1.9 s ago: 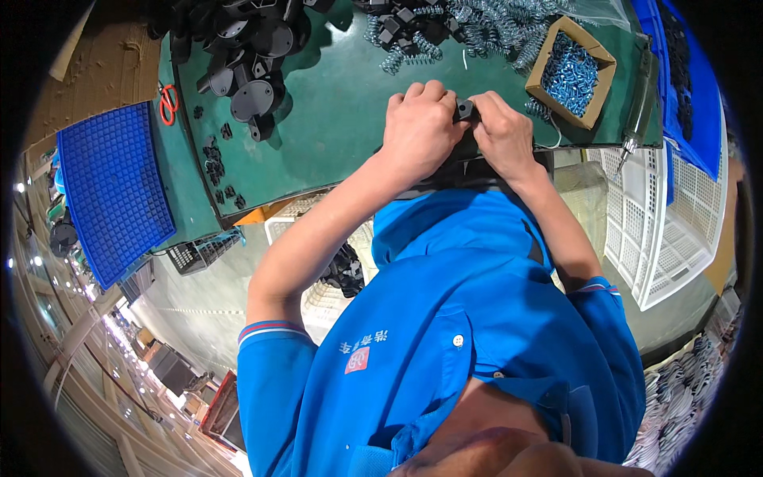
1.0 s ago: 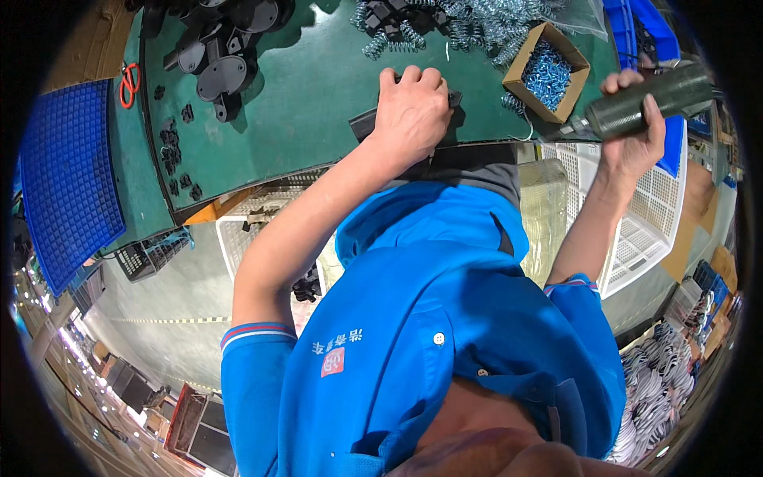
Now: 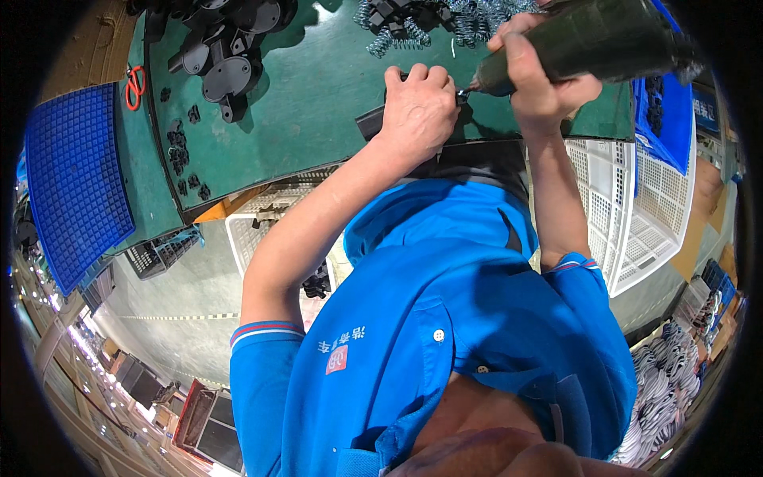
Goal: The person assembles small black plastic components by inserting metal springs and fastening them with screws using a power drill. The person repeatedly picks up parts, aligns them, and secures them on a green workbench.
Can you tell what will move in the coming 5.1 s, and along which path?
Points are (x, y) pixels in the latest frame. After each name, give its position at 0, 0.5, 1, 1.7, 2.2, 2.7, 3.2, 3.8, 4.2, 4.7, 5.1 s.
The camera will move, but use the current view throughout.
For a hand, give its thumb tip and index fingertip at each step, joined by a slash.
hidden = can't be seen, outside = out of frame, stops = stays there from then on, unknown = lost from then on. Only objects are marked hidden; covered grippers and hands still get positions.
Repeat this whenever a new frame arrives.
dark green power drill: (584, 42) (555, 32) (606, 77) (619, 102) stops
round black plastic housing: (410, 110) (406, 112) (393, 108) hidden hidden hidden hidden hidden hidden hidden hidden
round black plastic housing: (230, 78) (230, 78) (230, 78) (231, 76) (282, 144) (441, 109) stops
small black plastic cap: (460, 98) (451, 101) (434, 91) hidden hidden hidden hidden hidden hidden hidden hidden
metal coil spring: hidden hidden hidden hidden hidden (427, 30) (416, 39) (457, 65) (460, 60) (441, 64) (452, 63)
small blue screw: hidden hidden hidden hidden hidden (556, 70) (590, 182) (591, 175) stops
left hand: (449, 110)/(444, 92) (445, 111)/(437, 95) (430, 106)/(422, 87) (251, 100)/(214, 111) (227, 120)/(222, 92) (398, 43)/(392, 34) (381, 43)/(376, 34) (411, 63)/(407, 55) (420, 64)/(418, 53) (422, 71)/(417, 62) (429, 70)/(425, 59)
right hand: (512, 38)/outside (476, 64)/outside (599, 87)/(618, 80) (554, 67)/(554, 64) (544, 71)/(550, 73) (551, 67)/(556, 69) (585, 184)/(586, 183) (584, 175)/(587, 171) (581, 174)/(584, 169) (585, 175)/(587, 169) (587, 173)/(589, 166)

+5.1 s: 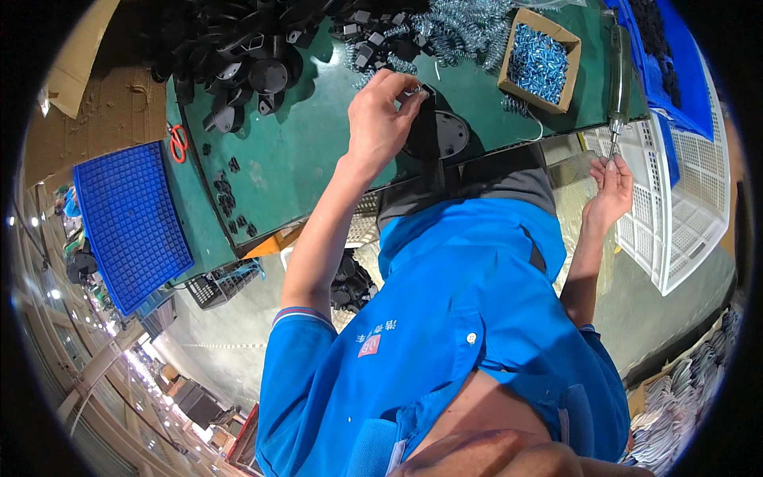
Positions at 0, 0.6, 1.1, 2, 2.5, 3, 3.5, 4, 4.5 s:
round black plastic housing: (438, 135) (438, 135) (438, 135) (457, 137) (457, 139) (447, 147) (446, 168) (438, 177) (403, 139)
small black plastic cap: hidden (368, 54) (413, 98) (459, 91) (457, 98) (450, 100) (438, 120) (428, 129) (429, 119)
left hand: (421, 98)/(416, 88) (379, 59)/(354, 42) (420, 109)/(389, 62) (453, 127)/(423, 105) (455, 128)/(428, 113) (447, 126)/(438, 109) (425, 138)/(433, 120) (428, 151)/(421, 117) (426, 137)/(420, 104)
right hand: (610, 163)/(613, 155) (644, 171)/(648, 163) (461, 113)/(457, 83) (453, 102)/(461, 88) (453, 105)/(463, 93) (443, 106)/(457, 95) (442, 124)/(453, 111) (438, 137)/(449, 126) (446, 121)/(438, 109)

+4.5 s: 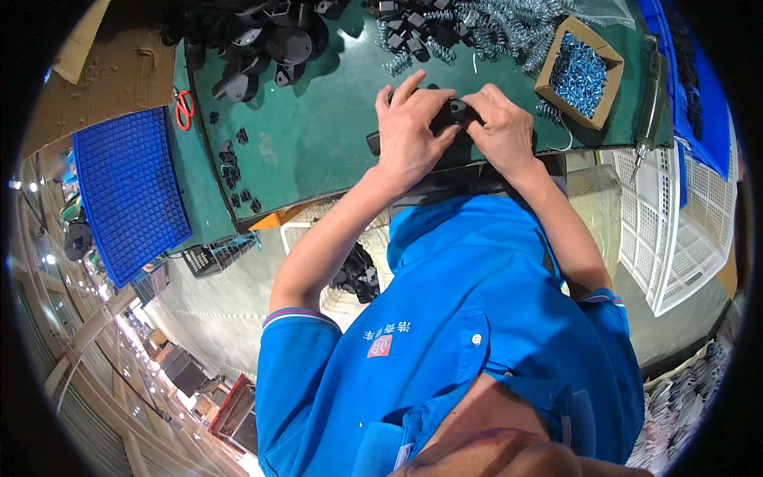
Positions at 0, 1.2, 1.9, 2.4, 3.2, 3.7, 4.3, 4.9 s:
dark green power drill: (651, 98) (655, 100) (563, 38) (561, 42) (553, 60) (537, 37) (652, 93) (659, 102)
round black plastic housing: (427, 126) (426, 122) (427, 120) (425, 122) (427, 122) (418, 125) (390, 143) hidden
small black plastic cap: (458, 110) (468, 106) (475, 105) (475, 104) (478, 104) (456, 108) (427, 116) hidden
left hand: (452, 128)/(451, 93) (461, 127)/(458, 97) (468, 123)/(462, 101) (469, 123)/(459, 108) (469, 120)/(460, 109) (458, 127)/(452, 107) (427, 134)/(413, 112) (305, 68)/(280, 61)
right hand: (475, 114)/(468, 101) (646, 94)/(647, 96) (500, 41)/outside (549, 90)/outside (483, 112)/(463, 32) (461, 107)/(462, 41) (641, 70)/(647, 54) (606, 78)/(606, 79)

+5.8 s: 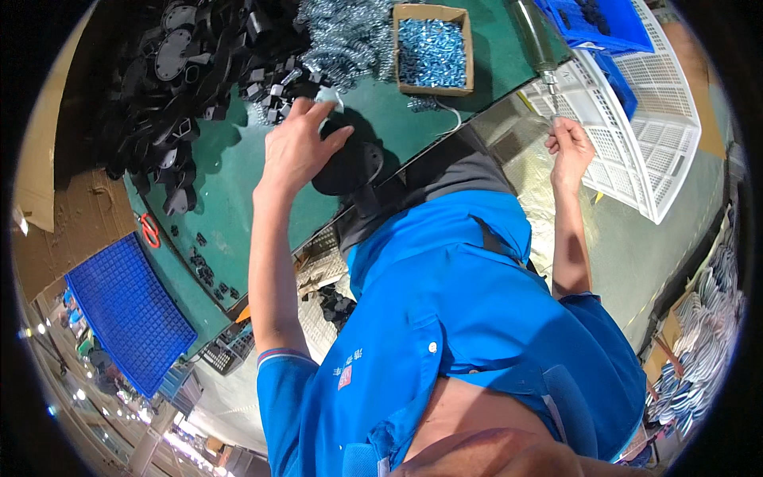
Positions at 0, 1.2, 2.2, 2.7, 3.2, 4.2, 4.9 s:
small black plastic cap: hidden hidden hidden hidden (310, 91) (367, 102) (353, 108)
metal coil spring: (327, 98) (336, 104) (336, 122) stops
left hand: (345, 132)/(331, 112) (346, 116)/(329, 103) (298, 117)/(290, 110) (297, 94)/(284, 90) (322, 96)/(304, 86) (321, 131)/(310, 129) (356, 143)/(339, 137)
right hand: (555, 119)/(553, 118) (351, 102)/(339, 93) (347, 116)/(345, 110) (359, 111)/(350, 93) (357, 103)/(352, 90) (368, 115)/(357, 94) (347, 112)/(358, 104)

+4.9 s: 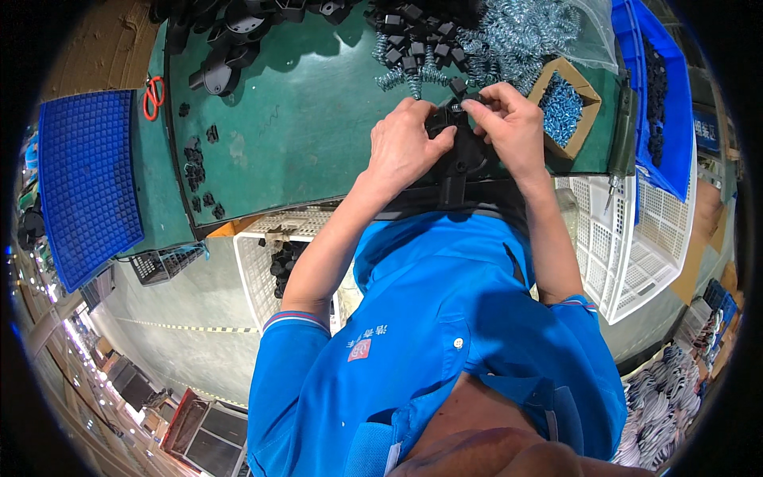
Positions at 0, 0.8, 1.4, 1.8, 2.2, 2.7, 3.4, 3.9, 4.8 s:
dark green power drill: (624, 131) (624, 131) (624, 131) (624, 131) (624, 131) (624, 131) (603, 93) (592, 97) (592, 94)
round black plastic housing: (453, 149) (436, 175) (445, 196) (421, 149) (428, 153) (418, 144) (422, 141) (424, 141) (430, 142)
small black plastic cap: (472, 104) (450, 122) (449, 141) (447, 131) (457, 138) (460, 131) (469, 129) (471, 131) (476, 131)
small blue screw: (607, 209) (607, 209) (607, 209) (607, 209) (607, 209) (607, 209) (479, 142) (476, 142) (474, 138)
left hand: (450, 134)/(431, 117) (419, 125)/(438, 122) (439, 154)/(443, 135) (447, 146)/(446, 111) (454, 154)/(452, 123) (452, 146)/(448, 124) (460, 143)/(453, 123) stops
right hand: (467, 104)/(477, 104) (446, 127)/(463, 122) (459, 158)/(472, 154) (469, 142)/(462, 129) (472, 140)/(468, 136) (611, 121)/(636, 126) (594, 89)/(595, 50) (564, 95)/(577, 47) (559, 93)/(565, 46)

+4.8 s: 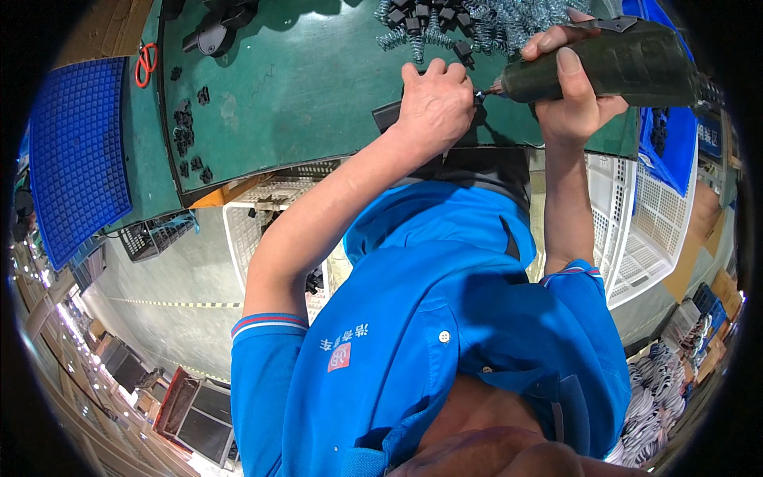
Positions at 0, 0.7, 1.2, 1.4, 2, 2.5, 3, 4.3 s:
dark green power drill: (602, 66) (597, 68) (580, 59) (683, 141) (641, 119) stops
round black plastic housing: (429, 107) (430, 107) (426, 107) (425, 103) (265, 246) hidden hidden hidden
round black plastic housing: (213, 37) (213, 37) (213, 37) (213, 37) (213, 37) (244, 17) (411, 130) (448, 125)
left hand: (467, 111)/(458, 94) (466, 110)/(458, 93) (463, 110)/(459, 91) (462, 108)/(455, 89) (265, 220)/(256, 220) (252, 41)/(222, 25) (409, 128)/(424, 87) (419, 44)/(412, 31)
right hand: (569, 58)/(576, 14) (561, 59)/(573, 16) (526, 83)/(532, 15) (678, 118)/(673, 86) (581, 80)/(583, 62) (562, 78)/(566, 72) (560, 68)/(566, 69) (598, 187)/(596, 191)

